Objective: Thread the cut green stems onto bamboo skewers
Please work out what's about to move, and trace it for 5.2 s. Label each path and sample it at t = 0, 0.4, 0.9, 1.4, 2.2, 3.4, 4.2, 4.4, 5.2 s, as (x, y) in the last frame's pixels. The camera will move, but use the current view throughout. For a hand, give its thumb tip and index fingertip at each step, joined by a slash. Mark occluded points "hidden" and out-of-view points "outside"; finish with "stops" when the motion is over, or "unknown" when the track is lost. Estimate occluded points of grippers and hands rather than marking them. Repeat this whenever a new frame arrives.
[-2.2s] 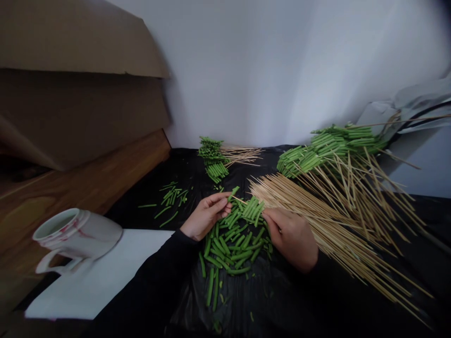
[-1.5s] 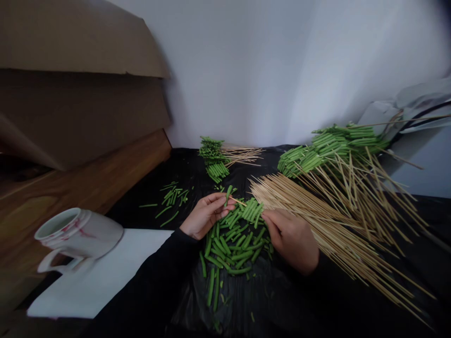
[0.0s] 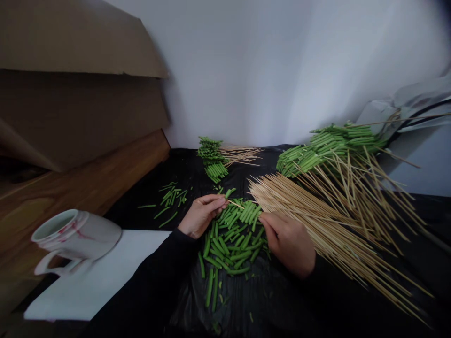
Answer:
bamboo skewer threaded with green stems: (252, 213) (251, 214) (251, 213) (250, 214) (251, 215) (248, 216) (257, 204) (256, 205) (250, 210)
cut green stem piece: (227, 197) (229, 198) (227, 198) (227, 198) (230, 201) (238, 210) hidden hidden hidden
cut green stem piece: hidden hidden hidden hidden hidden hidden hidden (224, 246) (218, 197)
left hand: (228, 201)/(226, 198) (230, 202)/(228, 200) (227, 199)/(228, 200) (227, 201)/(226, 200) (230, 203)/(229, 202) (239, 208)/(238, 211) (232, 233)/(232, 232) (227, 255)/(234, 251) (219, 196)/(222, 194)
right hand: (265, 221)/(258, 223) (264, 222)/(257, 224) (265, 221)/(258, 223) (264, 223)/(257, 226) (263, 224)/(257, 227) (260, 223)/(254, 227) (270, 212)/(265, 215) (270, 213)/(265, 217) (265, 219)/(258, 221)

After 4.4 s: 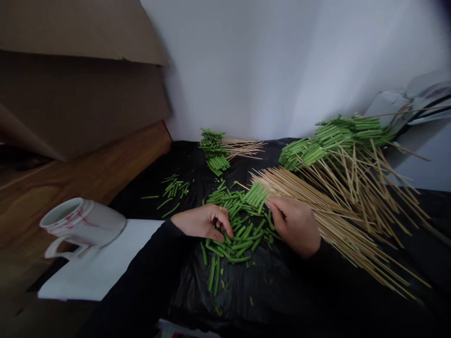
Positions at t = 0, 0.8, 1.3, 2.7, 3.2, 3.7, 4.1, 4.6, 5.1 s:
bamboo skewer threaded with green stems: (258, 196) (252, 202) (250, 203) (249, 204) (249, 207) (247, 208) (248, 203) (253, 200) (253, 200)
cut green stem piece: (226, 236) (220, 188) (223, 190) (227, 193) (228, 196) (234, 199) (237, 199) hidden hidden
left hand: (228, 244)/(235, 240) (221, 187)/(224, 185) (225, 190)/(228, 188) (228, 193)/(228, 192) (230, 197)/(228, 196) (236, 203)/(234, 202) (234, 203)/(236, 200) (224, 234)/(229, 228) (228, 238)/(228, 234)
right hand: (271, 204)/(266, 208) (267, 210)/(260, 212) (265, 213)/(258, 213) (263, 214)/(258, 216) (264, 215)/(257, 218) (261, 217)/(254, 220) (265, 213)/(257, 214) (270, 209)/(263, 210) (269, 208)/(263, 210)

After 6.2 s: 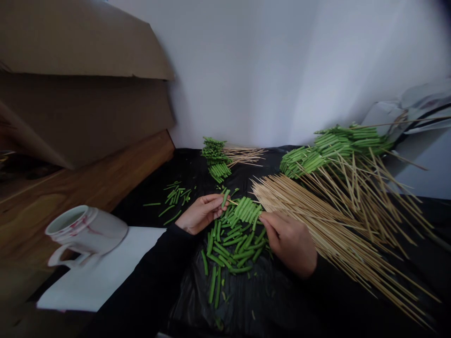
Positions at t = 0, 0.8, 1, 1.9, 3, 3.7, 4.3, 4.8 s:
cut green stem piece: (225, 198) (227, 201) (229, 203) (235, 209) hidden hidden hidden hidden
cut green stem piece: hidden hidden hidden hidden (214, 232) (221, 203) stops
left hand: (225, 200)/(228, 199) (227, 203)/(227, 201) (229, 205)/(229, 203) (234, 211)/(233, 209) (218, 249)/(207, 240) (223, 208)/(223, 205) (226, 207)/(226, 200) (223, 202)/(225, 199)

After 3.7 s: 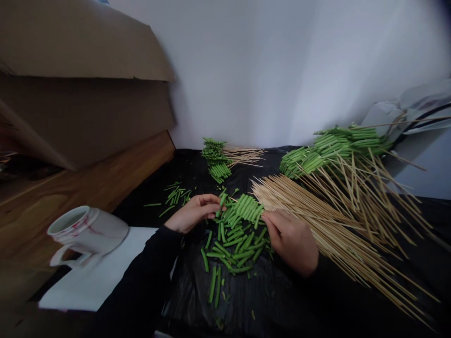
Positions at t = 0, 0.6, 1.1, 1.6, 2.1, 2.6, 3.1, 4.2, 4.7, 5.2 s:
bamboo skewer threaded with green stems: (250, 209) (247, 212) (247, 211) (246, 213) (246, 215) (245, 217) (244, 219) (259, 199) stops
left hand: (223, 208)/(223, 206) (226, 207)/(226, 201) (223, 202)/(225, 199) (224, 204)/(226, 201) (227, 207)/(228, 205) (229, 209)/(228, 208) (229, 213)/(229, 211) (215, 201)/(216, 200) (201, 208)/(210, 205) (209, 212)/(209, 207)
right hand: (267, 219)/(261, 222) (264, 223)/(259, 225) (265, 223)/(259, 225) (264, 223)/(258, 225) (263, 226)/(257, 228) (263, 227)/(257, 229) (262, 228)/(256, 231) (276, 211)/(272, 211) stops

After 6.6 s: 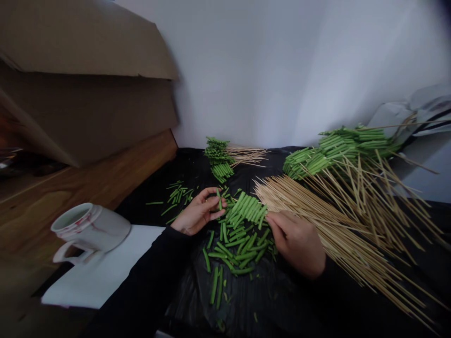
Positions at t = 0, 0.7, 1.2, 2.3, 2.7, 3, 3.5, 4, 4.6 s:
bamboo skewer threaded with green stems: (252, 209) (247, 212) (247, 212) (246, 214) (245, 217) (244, 217) (242, 214) (244, 216) (217, 170)
cut green stem piece: (219, 200) (225, 202) (226, 203) (226, 205) (228, 207) (229, 208) (229, 208) hidden hidden
left hand: (221, 198)/(220, 192) (227, 205)/(227, 200) (228, 206)/(227, 203) (227, 206)/(226, 204) (229, 209)/(227, 208) (230, 211)/(229, 210) (227, 203)/(230, 206) (233, 212)/(232, 210) (201, 174)/(198, 174)
right hand: (272, 221)/(265, 221) (267, 225)/(260, 226) (266, 224)/(261, 226) (266, 226)/(260, 228) (265, 228)/(259, 230) (265, 229)/(259, 232) (265, 227)/(257, 229) (264, 227)/(256, 226) (272, 218)/(267, 194)

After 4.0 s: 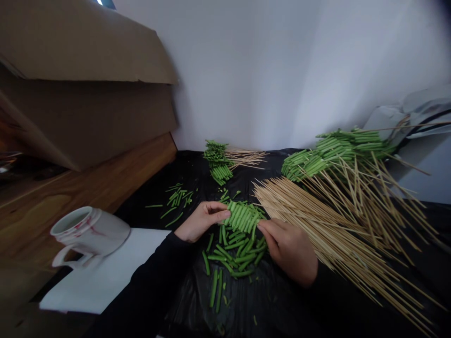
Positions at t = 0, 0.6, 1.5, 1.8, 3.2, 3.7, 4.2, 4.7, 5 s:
bamboo skewer threaded with green stems: (244, 218) (216, 173) (217, 144) stops
bare bamboo skewer: hidden hidden hidden hidden hidden (307, 232) (303, 222) (289, 225) (255, 208)
left hand: (232, 215)/(231, 213) (201, 177)/(198, 177) (214, 133)/(211, 132) (231, 179)/(232, 179) (223, 193)/(227, 198) (222, 195)/(225, 196) (221, 200)/(222, 204) (220, 210)/(220, 210) (228, 200)/(227, 198)
right hand: (263, 229)/(255, 228) (270, 220)/(266, 197) (264, 229)/(251, 217) (267, 226)/(261, 228) (292, 223)/(291, 225) (306, 219)/(296, 221) (308, 209)/(298, 215) (286, 222)/(282, 233) (261, 211)/(253, 208)

